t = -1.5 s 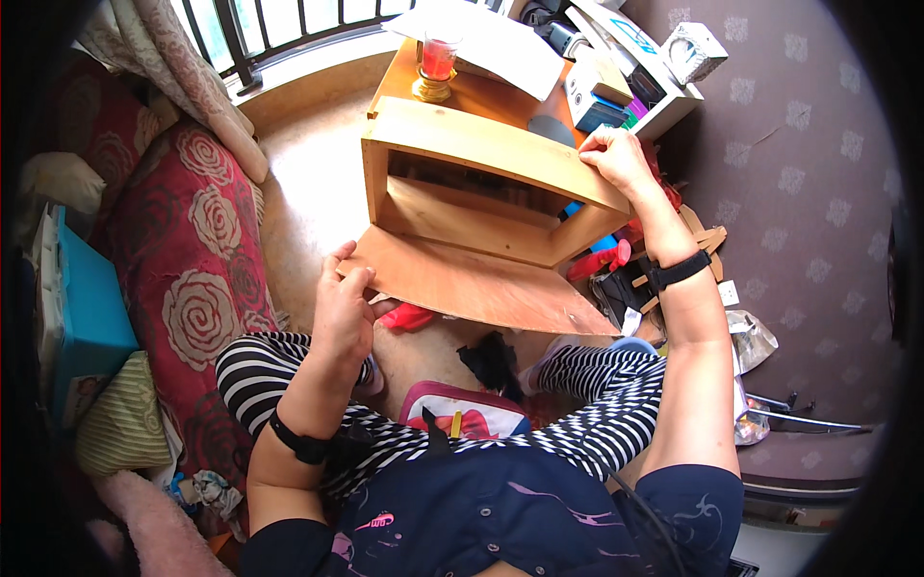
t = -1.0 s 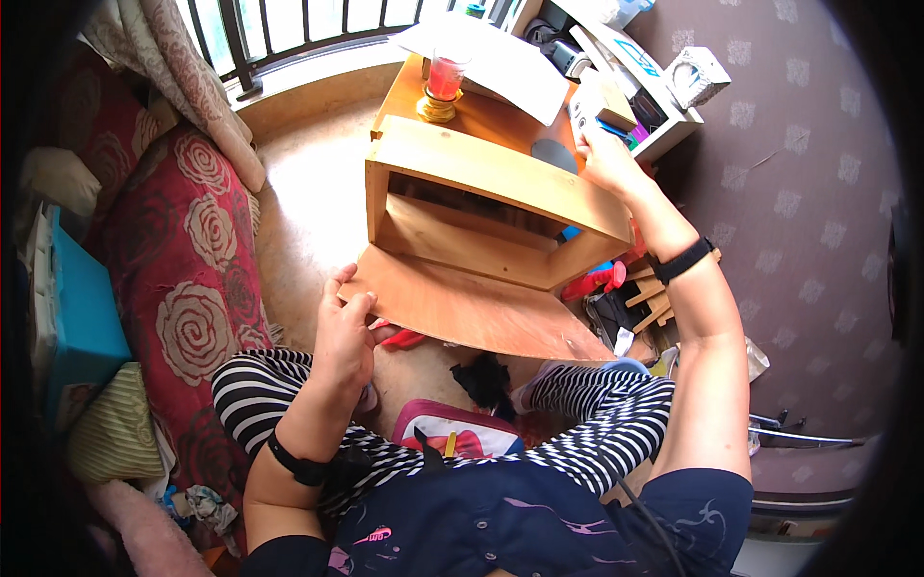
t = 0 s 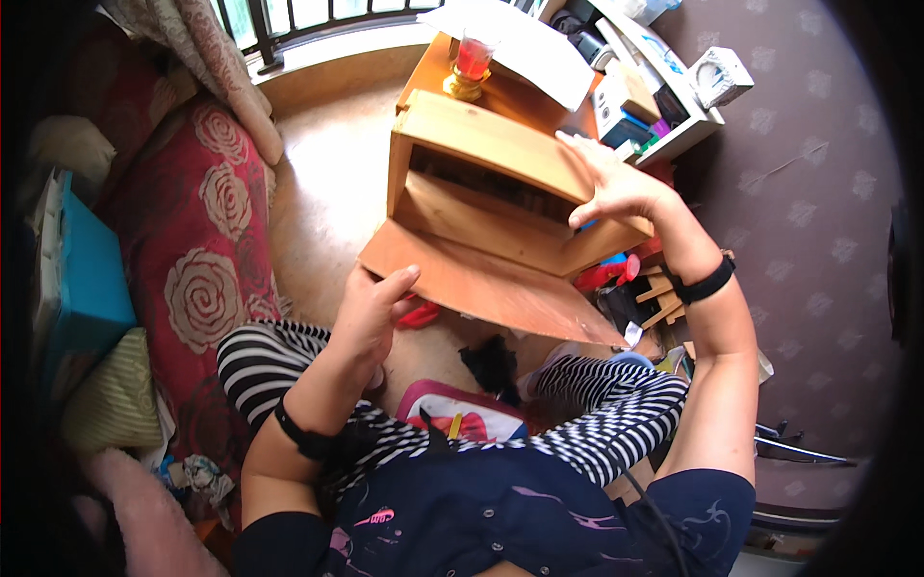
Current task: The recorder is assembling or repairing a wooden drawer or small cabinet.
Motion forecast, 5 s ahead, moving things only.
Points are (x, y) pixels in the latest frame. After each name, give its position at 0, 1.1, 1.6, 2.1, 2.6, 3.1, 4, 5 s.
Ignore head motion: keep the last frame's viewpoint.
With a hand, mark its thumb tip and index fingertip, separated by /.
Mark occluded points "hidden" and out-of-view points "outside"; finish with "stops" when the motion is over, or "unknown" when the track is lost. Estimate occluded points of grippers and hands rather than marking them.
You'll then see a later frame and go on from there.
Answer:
thin plywood panel: (488, 288) (513, 226) (513, 224) (501, 237) (499, 226) (501, 224) (488, 217) (487, 214)
left hand: (413, 268)/(405, 241) (441, 180)/(407, 171) (445, 170)/(443, 137) (444, 186)/(435, 184) (452, 153)/(442, 153) (457, 143)/(438, 144) (416, 170)/(405, 145) (422, 173)/(400, 155)
right hand: (575, 223)/(563, 135) (610, 257)/(666, 218) (604, 239)/(630, 212) (519, 185)/(527, 174) (488, 165)/(502, 158) (528, 157)/(544, 153) (537, 200)/(560, 176) (530, 205)/(538, 163)

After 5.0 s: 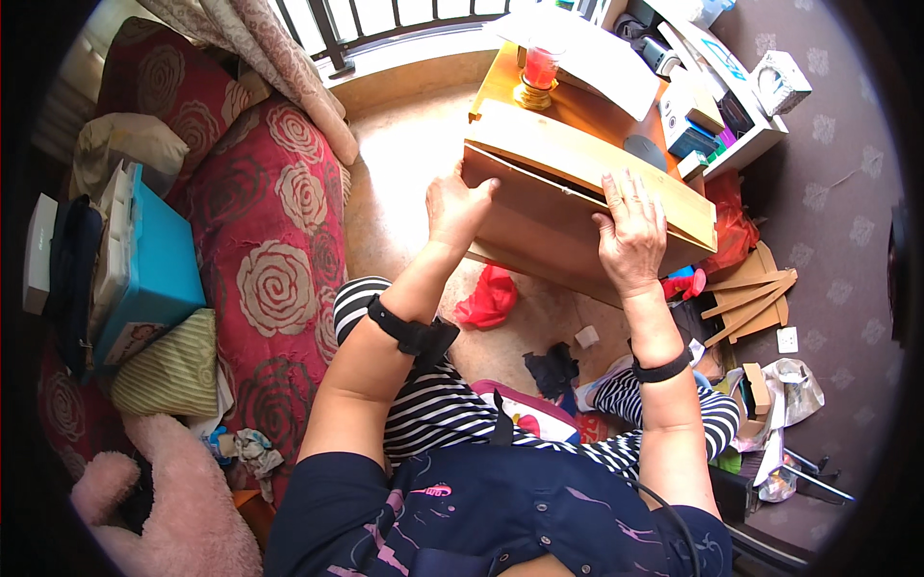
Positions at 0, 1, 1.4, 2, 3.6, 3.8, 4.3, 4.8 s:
left hand: (494, 181)/(472, 163) (484, 173)/(466, 161) (483, 170)/(461, 157) (486, 169)/(462, 159) (514, 212)/(479, 209) (523, 190)/(460, 170) (530, 186)/(459, 160) (529, 186)/(458, 165)
right hand: (598, 216)/(605, 175) (599, 216)/(614, 196) (577, 216)/(606, 144) (584, 206)/(604, 137) (591, 205)/(605, 131) stops

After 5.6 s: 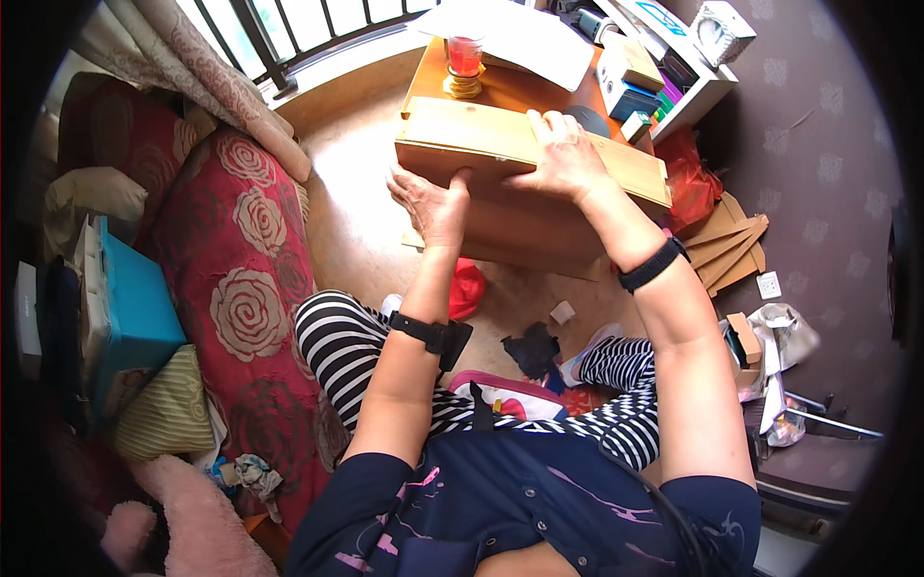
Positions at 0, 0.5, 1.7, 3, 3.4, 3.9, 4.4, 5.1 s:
light wooden drawer frame: (527, 176) (529, 180) (535, 181) (561, 186) (560, 183) (568, 188) stops
thin plywood panel: (517, 209) (518, 216) (530, 210) (553, 220) stops
left hand: (467, 173)/(392, 159) (486, 190)/(498, 94) (491, 183)/(497, 104) (507, 185)/(537, 111) (498, 187)/(534, 112) stops
right hand: (511, 182)/(535, 111) (505, 181)/(527, 115) (595, 197)/(611, 132) (588, 249)/(605, 240) stops

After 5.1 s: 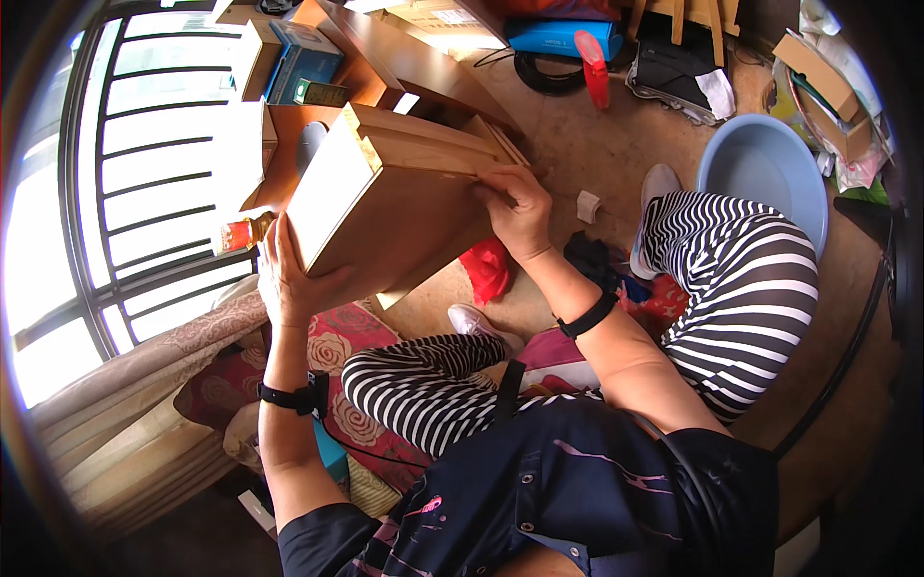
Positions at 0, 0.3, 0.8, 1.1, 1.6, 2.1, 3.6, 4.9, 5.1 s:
light wooden drawer frame: (378, 199) (378, 200) (378, 200) (375, 200) (368, 205) (352, 217) (349, 236) (342, 257) (342, 262)
thin plywood panel: (401, 228) (401, 228) (398, 228) (400, 227) (398, 229) (381, 244) (375, 261) (361, 267) (357, 270)
left hand: (345, 264)/(282, 211) (344, 264)/(281, 212) (343, 262)/(281, 211) (346, 259)/(283, 209) (352, 262)/(286, 211) (362, 242)/(295, 196) (323, 274)/(283, 246) (352, 274)/(346, 282) (350, 277)/(341, 286)
right hand: (484, 189)/(484, 177) (476, 184)/(486, 164) (461, 178)/(460, 161) (468, 172)/(465, 162) (460, 175)/(465, 167) (345, 255)/(293, 178) (388, 200)/(298, 167) (361, 234)/(278, 212) (360, 233)/(277, 212)

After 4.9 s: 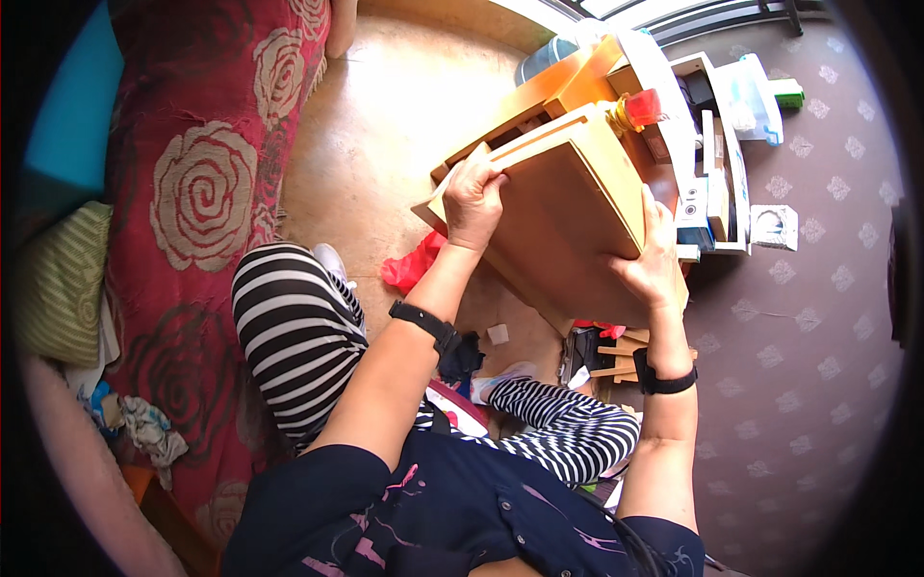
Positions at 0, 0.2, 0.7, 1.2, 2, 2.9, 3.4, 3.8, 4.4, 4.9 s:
light wooden drawer frame: (566, 209) (563, 209) (559, 208) (556, 204) (557, 205) (563, 211) (586, 215) (584, 211) (588, 218) (582, 222)
left hand: (500, 179)/(498, 173) (506, 183)/(500, 171) (510, 192)/(500, 177) (510, 193)/(501, 176) (507, 187)/(506, 156) (498, 180)/(503, 160) (523, 159)/(533, 140) (514, 157)/(522, 139) (535, 146)/(543, 133) (504, 123)/(479, 94)
right hand: (608, 260)/(649, 186) (612, 263)/(652, 189) (616, 271)/(654, 195) (617, 270)/(650, 211) (619, 265)/(653, 190) (616, 261)/(653, 188) (602, 252)/(646, 184) (603, 250)/(645, 183) (601, 250)/(646, 187) (599, 231)/(640, 172)

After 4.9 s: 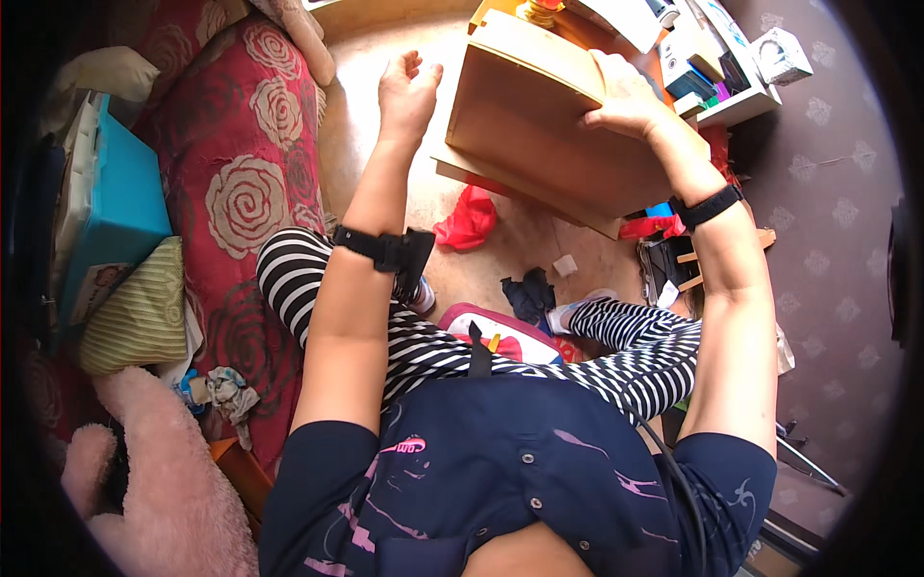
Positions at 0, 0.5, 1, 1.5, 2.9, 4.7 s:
light wooden drawer frame: (563, 115) (568, 158) (594, 223) (619, 223) (622, 293) (608, 268)
thin plywood panel: (549, 137) (552, 191) (569, 255) (605, 257) (602, 318) (597, 287)
wooden drawer with tools: (483, 132) (483, 132) (483, 132) (483, 132) (524, 162) (526, 141)
left hand: (439, 64)/(415, 55) (427, 23)/(413, 4) (483, 71)/(481, 58) (523, 109)/(500, 105) (495, 183)/(485, 200) (491, 128)/(492, 123)
right hand: (582, 117)/(592, 48) (593, 183)/(600, 99) (629, 271)/(655, 187) (682, 307)/(734, 236) (620, 330)/(641, 274) (619, 310)/(646, 257)

